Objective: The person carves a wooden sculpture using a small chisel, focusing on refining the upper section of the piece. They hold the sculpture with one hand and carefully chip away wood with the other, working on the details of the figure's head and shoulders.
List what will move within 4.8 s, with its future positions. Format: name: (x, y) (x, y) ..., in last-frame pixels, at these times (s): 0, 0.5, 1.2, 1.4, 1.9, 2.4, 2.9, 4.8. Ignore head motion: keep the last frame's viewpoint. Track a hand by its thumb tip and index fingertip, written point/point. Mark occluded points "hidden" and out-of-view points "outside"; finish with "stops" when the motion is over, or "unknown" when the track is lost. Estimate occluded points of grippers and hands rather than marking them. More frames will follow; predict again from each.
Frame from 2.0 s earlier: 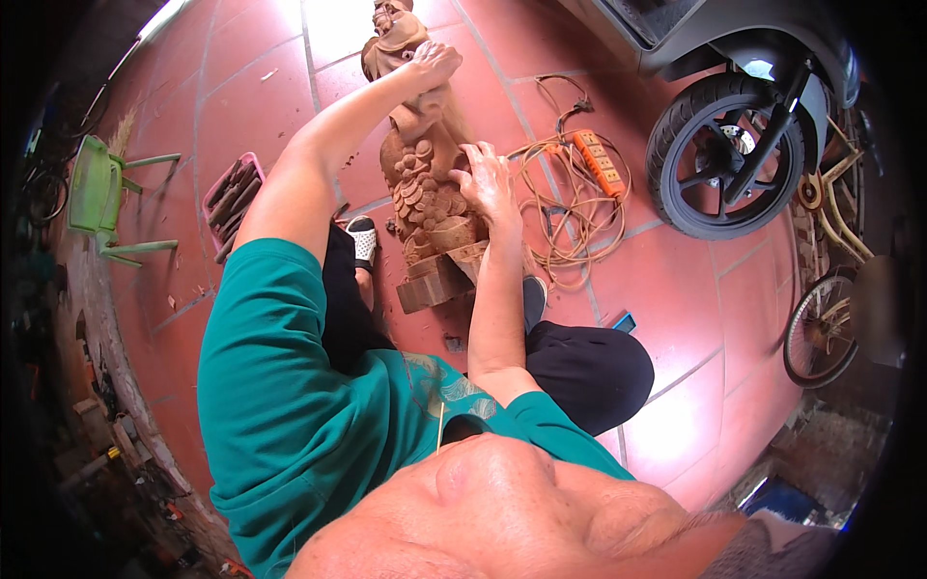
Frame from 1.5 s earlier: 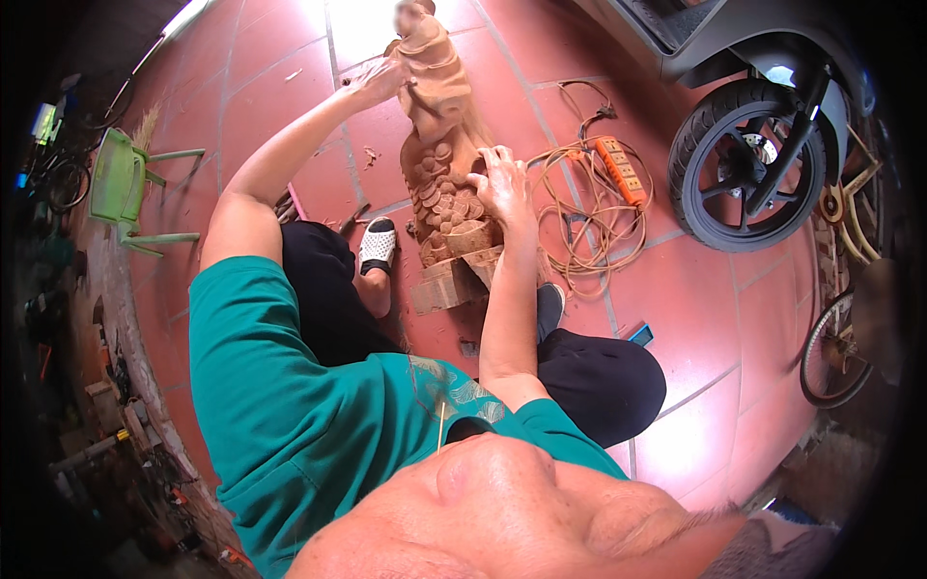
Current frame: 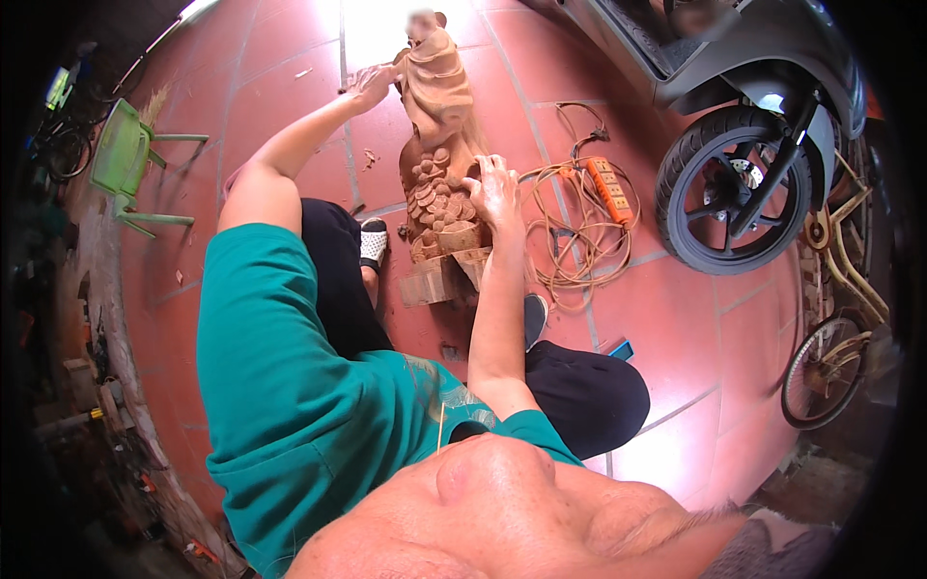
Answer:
small wood carving chisel: (366, 81) (398, 88) (399, 68) (419, 73) (422, 71) (413, 79) (447, 84) (431, 84)
left hand: (406, 74)/(413, 70) (423, 83)/(422, 84) (423, 72)/(427, 74) (439, 76)/(444, 77) (430, 71)/(438, 71) (431, 84)/(441, 82) (464, 91)/(463, 86) (454, 92)/(458, 92)

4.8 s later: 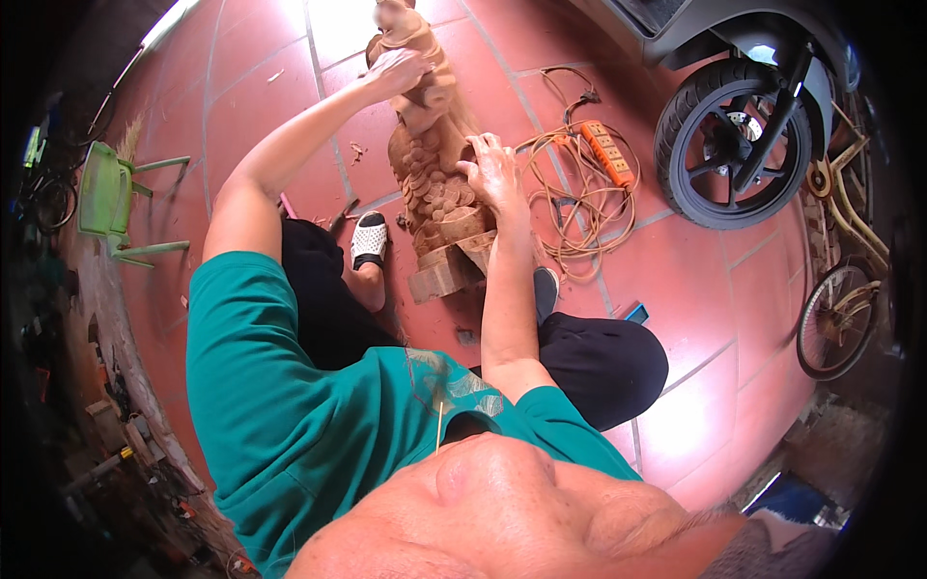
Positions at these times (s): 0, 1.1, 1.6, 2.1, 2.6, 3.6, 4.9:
small wood carving chisel: (392, 71) (379, 85) (406, 72) (430, 61) (379, 79) (379, 88) (370, 86)
left hand: (419, 75)/(422, 74) (409, 83)/(419, 78) (436, 77)/(431, 78) (445, 75)/(445, 74) (409, 83)/(420, 83) (405, 84)/(414, 81) (398, 79)/(412, 75)

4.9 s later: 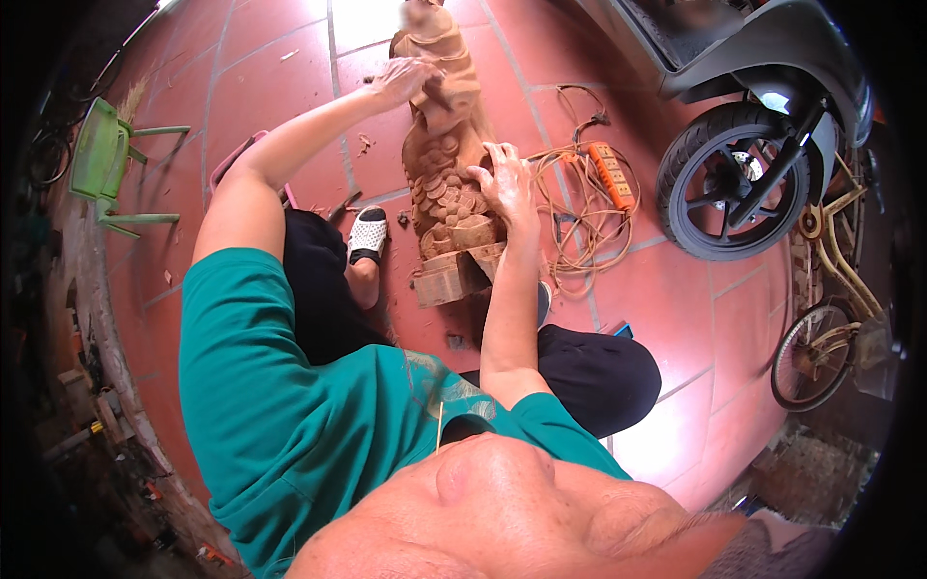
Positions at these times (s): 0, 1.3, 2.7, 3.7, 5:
small wood carving chisel: (395, 78) (358, 71) (405, 76) (403, 77) (429, 67)
left hand: (426, 76)/(439, 73) (400, 74)/(406, 75) (433, 76)/(442, 79) (435, 76)/(442, 73) (455, 68)/(448, 72)

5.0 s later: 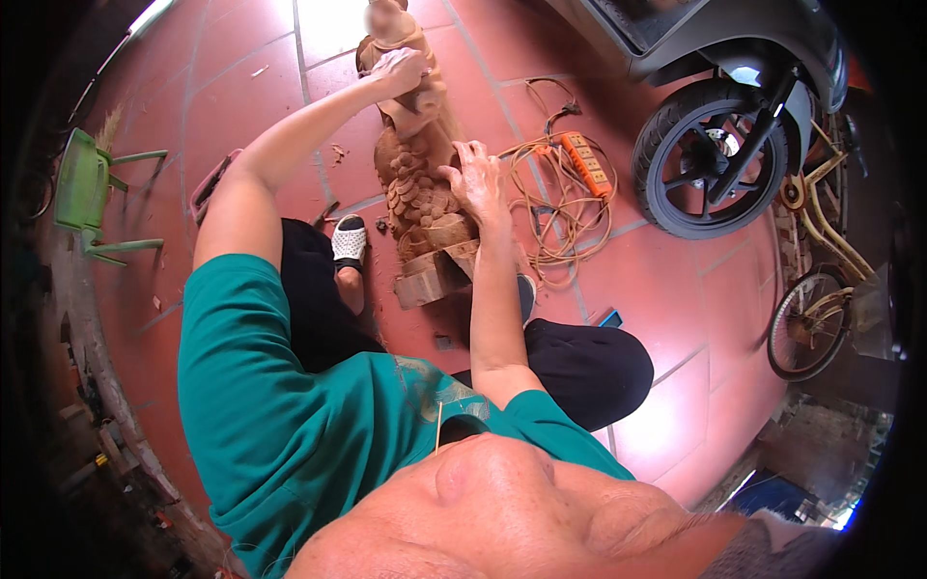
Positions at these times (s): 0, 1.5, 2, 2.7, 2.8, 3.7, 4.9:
small wood carving chisel: (394, 71) (405, 87) (469, 115) (487, 64) (489, 70) (488, 68) (484, 77)
left hand: (420, 69)/(413, 75) (416, 63)/(432, 63) (409, 123)/(411, 111) (418, 134)/(420, 115) stops
right hand: (444, 169)/(458, 143) (431, 103)/(432, 93) (476, 96)/(480, 94) (450, 68)/(449, 68) (453, 70)/(451, 69) (451, 69)/(453, 67) (445, 73)/(450, 71)

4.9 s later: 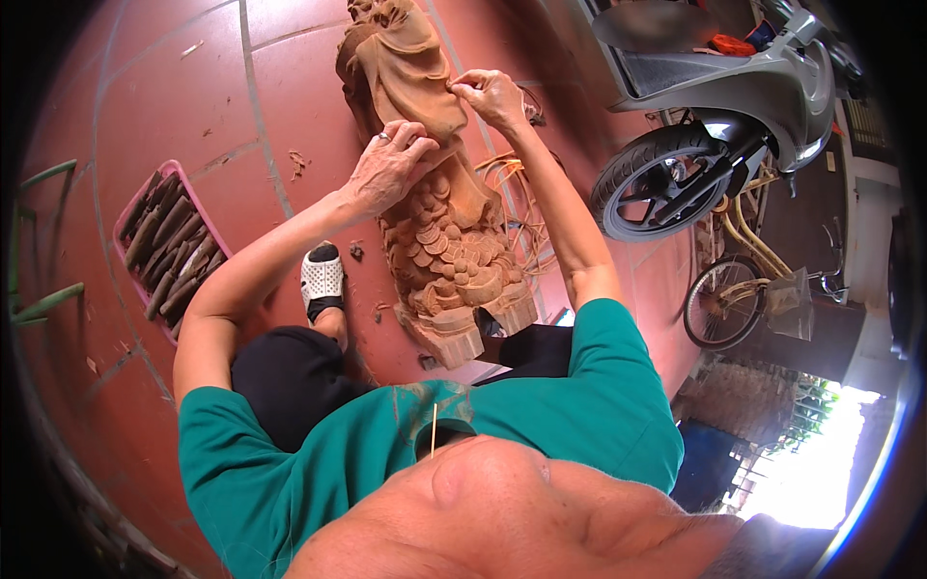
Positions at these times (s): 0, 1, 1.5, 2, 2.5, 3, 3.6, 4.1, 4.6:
small wood carving chisel: (492, 98) (476, 78) (490, 69) (488, 57) (489, 52) (487, 50) (483, 69) (486, 68) (476, 69)
right hand: (450, 86)/(452, 83) (446, 65)/(450, 66) (443, 63)/(451, 57) (444, 62)/(447, 57) (447, 56)/(448, 52) (444, 52)/(447, 47) (436, 70)/(442, 68) (442, 65)/(447, 64) (434, 65)/(432, 65)

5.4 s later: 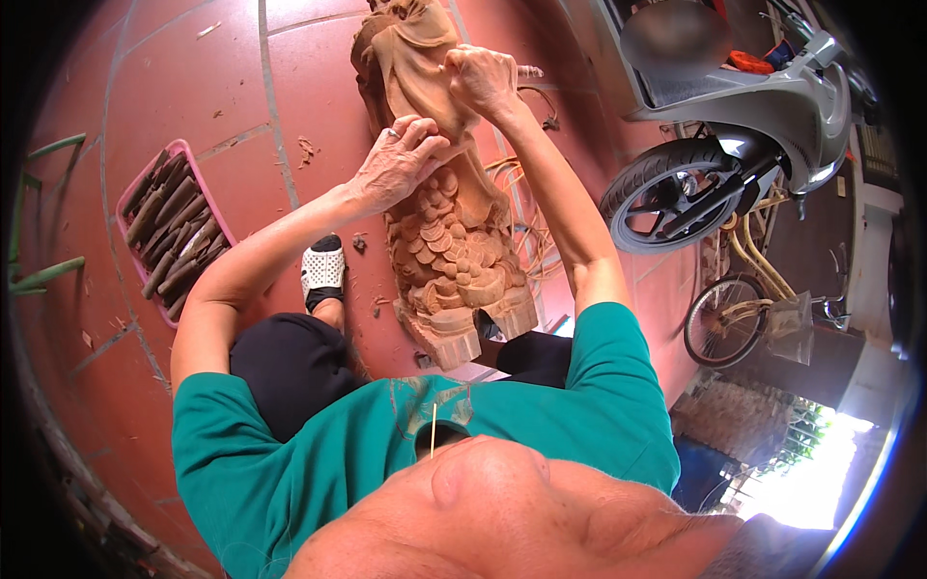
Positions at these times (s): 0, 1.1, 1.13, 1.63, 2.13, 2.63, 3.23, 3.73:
small wood carving chisel: (492, 68) (510, 73) (509, 72) (505, 62) (501, 66) (506, 98) stops
right hand: (448, 67)/(449, 69) (464, 51)/(470, 50) (466, 52)/(473, 51) (469, 59)/(459, 57) (457, 52)/(462, 50) (483, 84)/(485, 81) (467, 73)/(475, 70) (467, 78)/(473, 75)

